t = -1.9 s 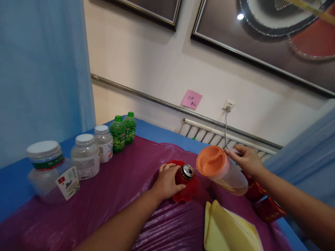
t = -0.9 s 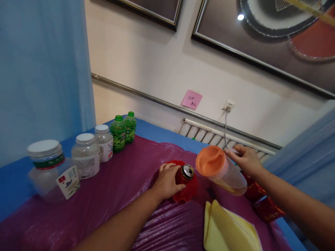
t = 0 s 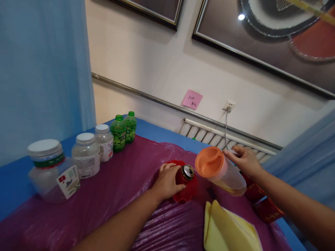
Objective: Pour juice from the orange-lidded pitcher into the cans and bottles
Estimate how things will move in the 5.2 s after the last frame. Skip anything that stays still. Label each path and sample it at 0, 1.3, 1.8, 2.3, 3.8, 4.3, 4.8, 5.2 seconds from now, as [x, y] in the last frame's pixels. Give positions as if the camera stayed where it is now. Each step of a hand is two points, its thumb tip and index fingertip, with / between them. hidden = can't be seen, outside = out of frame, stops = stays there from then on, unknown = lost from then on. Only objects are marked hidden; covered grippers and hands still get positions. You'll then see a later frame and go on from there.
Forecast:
clear pitcher with orange lid: [220, 172] [219, 169] [227, 169] stops
red drink can: [184, 176] [186, 170] [187, 168] [189, 171] [202, 178] [282, 213] [292, 226] [294, 229]
left hand: [185, 188]/[184, 169] [184, 179]/[181, 163] [184, 177]/[180, 162] [185, 178]/[182, 163] [186, 189]/[191, 168] [188, 183]/[189, 166] stops
right hand: [223, 151]/[238, 160] [245, 164]/[238, 170] [214, 176]/[214, 172] [197, 183]/[198, 179] [192, 182]/[201, 169] [277, 211]/[281, 205] [285, 217]/[299, 222] [283, 225]/[294, 229]

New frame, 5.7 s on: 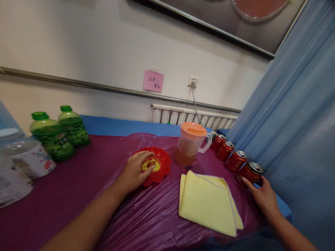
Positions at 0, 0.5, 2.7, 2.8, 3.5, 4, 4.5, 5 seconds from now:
clear bottle with green neck band: outside outside outside outside [131, 147] [133, 153] stops
white bottle cap: hidden hidden outside outside [150, 143] [157, 156] stops
left hand: [152, 166]/[153, 155] [135, 152]/[134, 145] outside outside [128, 152]/[124, 138] [128, 160]/[132, 145] stops
right hand: [243, 177]/[252, 178] [136, 247]/[126, 231] outside outside/[92, 250] [156, 155]/[161, 147] [154, 159]/[156, 154] [155, 157]/[155, 153] [155, 158]/[161, 145]

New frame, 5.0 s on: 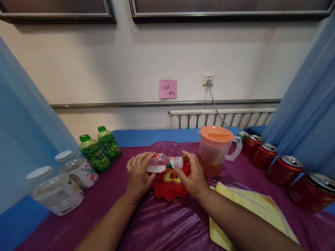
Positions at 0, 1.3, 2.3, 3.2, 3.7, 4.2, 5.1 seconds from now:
clear pitcher with orange lid: [215, 150] [215, 150] [215, 150] [215, 150] [213, 149] [211, 148] [200, 136]
clear bottle with green neck band: [156, 162] [157, 162] [152, 161] [166, 166] [167, 167] [167, 166] [168, 169]
white bottle cap: [179, 162] [180, 163] [186, 162] [184, 219] stops
left hand: [153, 169]/[155, 155] [152, 169]/[154, 154] [157, 166]/[149, 152] [167, 175]/[163, 160] [168, 176]/[164, 161] stops
right hand: [177, 168]/[182, 153] [179, 168]/[179, 157] [183, 168]/[184, 156] [209, 205]/[206, 195] unknown

